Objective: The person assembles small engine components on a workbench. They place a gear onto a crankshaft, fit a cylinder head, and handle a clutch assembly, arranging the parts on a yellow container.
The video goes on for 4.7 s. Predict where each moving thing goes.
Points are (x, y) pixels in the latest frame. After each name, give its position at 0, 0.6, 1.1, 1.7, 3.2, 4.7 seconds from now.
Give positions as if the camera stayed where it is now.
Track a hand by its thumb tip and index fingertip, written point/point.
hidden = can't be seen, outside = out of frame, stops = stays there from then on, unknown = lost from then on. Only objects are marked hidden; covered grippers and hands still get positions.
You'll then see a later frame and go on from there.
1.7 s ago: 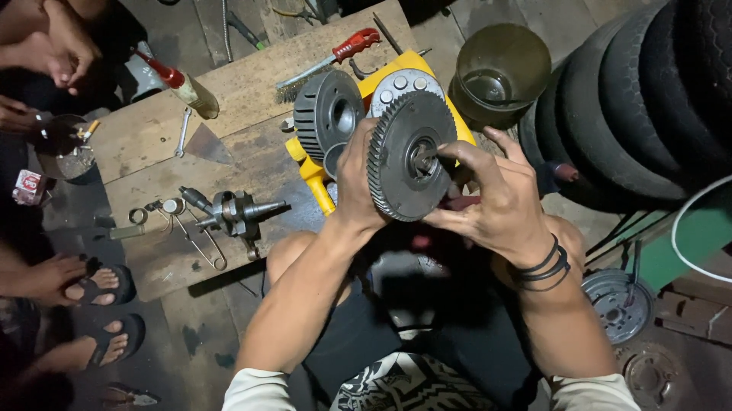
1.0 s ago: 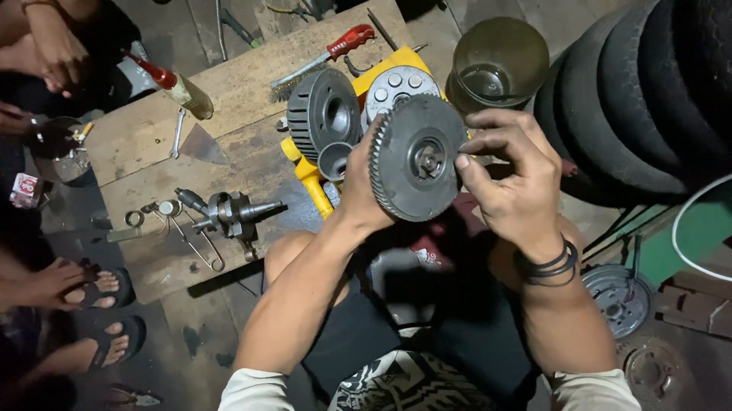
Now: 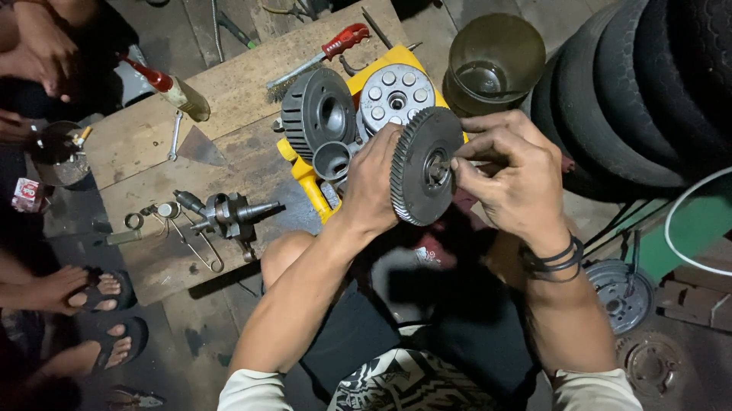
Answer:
round toothed clutch gear assembly: (427, 167) (429, 167) (427, 167) (421, 157) (427, 126) (409, 79)
left hand: (430, 167)/(415, 148) (433, 166)/(417, 150) (430, 167)/(414, 152) (451, 173)/(431, 136) (431, 170)/(405, 118) (361, 102)/(350, 77)
right hand: (457, 157)/(462, 152) (460, 159)/(461, 156) (454, 157)/(458, 152) (510, 115)/(505, 113) (462, 118)/(455, 118) (446, 73)/(439, 71)

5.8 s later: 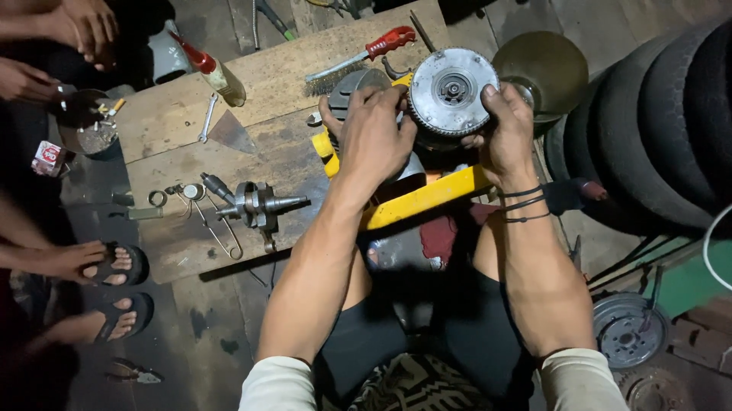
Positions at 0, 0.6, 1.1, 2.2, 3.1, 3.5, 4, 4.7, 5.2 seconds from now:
left hand: (404, 123)/(403, 98) (409, 129)/(403, 98) (403, 125)/(403, 94) (421, 116)/(416, 97) (429, 136)/(402, 86) (404, 120)/(398, 85) (388, 90)/(380, 77) (347, 108)/(331, 83) (350, 133)/(340, 109)
right hand: (486, 87)/(482, 91) (486, 89)/(481, 91) (486, 91)/(482, 93) (499, 92)/(505, 84) (502, 90)/(500, 80) (516, 90)/(508, 105) (534, 86)/(540, 96) (534, 97)/(533, 91) (519, 100)/(521, 89)

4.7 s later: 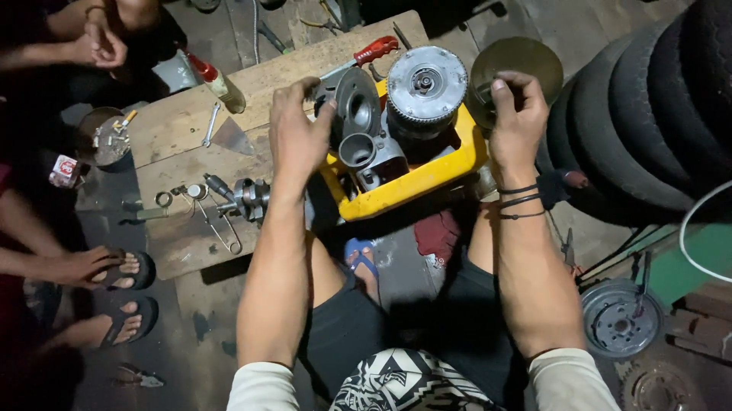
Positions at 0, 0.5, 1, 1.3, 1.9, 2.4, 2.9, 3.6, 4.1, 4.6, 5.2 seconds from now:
steel crankshaft with connecting rod: (253, 200) (253, 200) (253, 200) (253, 200) (253, 200) (253, 200) (253, 200) (253, 200) (252, 204) (252, 197) (280, 171)
left hand: (332, 100)/(318, 80) (338, 127)/(328, 105) (344, 117)/(330, 97) (353, 135)/(352, 121) (223, 188)/(213, 186) (262, 224)/(244, 234) (268, 231)/(251, 232) (277, 243)/(255, 250) (268, 229)/(254, 237) (263, 209)/(260, 218) (274, 215)/(286, 226)
right hand: (499, 83)/(499, 78) (487, 88)/(488, 78) (484, 91)/(484, 83) (441, 111)/(438, 106) (307, 220)/(305, 214) (295, 220)/(294, 215) (301, 246)/(303, 233) (304, 255)/(302, 237) (309, 253)/(305, 236) (308, 253)/(305, 236) (333, 165)/(285, 175)

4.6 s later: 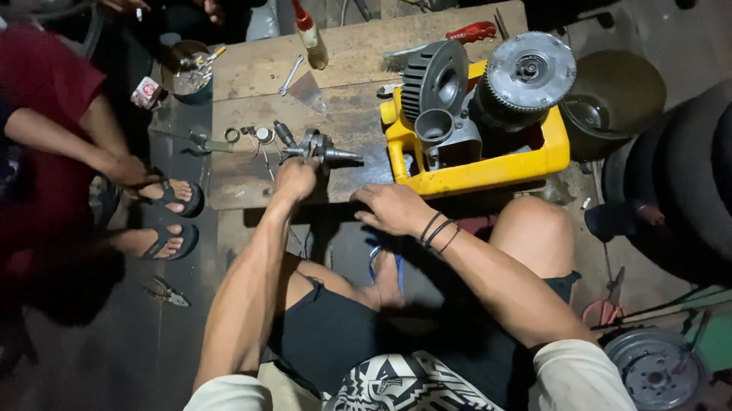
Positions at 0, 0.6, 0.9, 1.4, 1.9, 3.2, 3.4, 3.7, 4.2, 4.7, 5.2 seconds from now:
steel crankshaft with connecting rod: (317, 152) (365, 125) (433, 145) (434, 164) (397, 157) (456, 175) (462, 173) (488, 179) (584, 208) (560, 185) (558, 149)
left hand: (324, 166)/(317, 175) (347, 167)/(354, 181) (393, 190)/(402, 201) (377, 170)/(413, 133) (356, 151)/(381, 124) (413, 120)/(429, 144) (420, 116)/(437, 134) (451, 119)/(472, 138) (547, 153)/(567, 174) (523, 124)/(535, 153) (541, 91)/(543, 127)
right hand: (358, 217)/(358, 201) (415, 132)/(364, 133) (477, 144)/(428, 156) (416, 189)/(458, 142) (416, 226)/(456, 138) (508, 214)/(524, 172) (538, 207)/(535, 164) (592, 191)/(570, 157) (604, 219)/(630, 164) (572, 183)/(592, 160) (599, 204)/(614, 177)

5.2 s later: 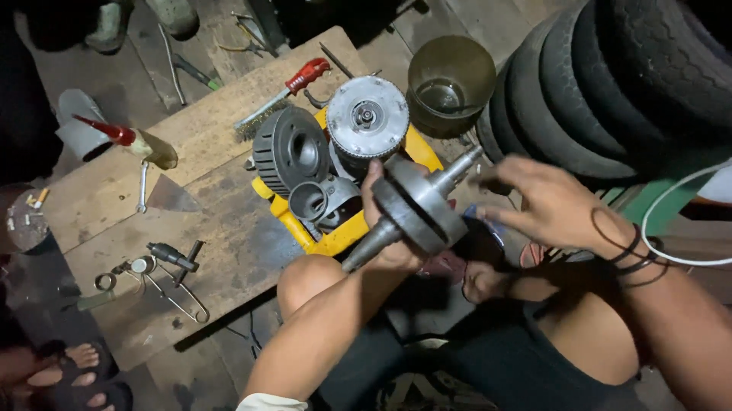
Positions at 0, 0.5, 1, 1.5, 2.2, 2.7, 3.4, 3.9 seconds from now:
steel crankshaft with connecting rod: (417, 207) (386, 217) (393, 220) (396, 220) (478, 240) (509, 206) (538, 190) (514, 198)
left hand: (380, 149)/(399, 180) (351, 166)/(386, 185) (333, 180)/(388, 187) (349, 183)/(384, 189) (454, 214)/(465, 201) (438, 201)/(419, 223) (456, 229)/(428, 233) (475, 216)/(473, 186)
right hand: (479, 215)/(480, 183) (439, 240)/(450, 224) (438, 244)/(431, 219) (441, 258)/(458, 251) (504, 285)/(506, 270) (566, 202)/(541, 175) (613, 173)/(593, 157) (608, 202)/(588, 184)

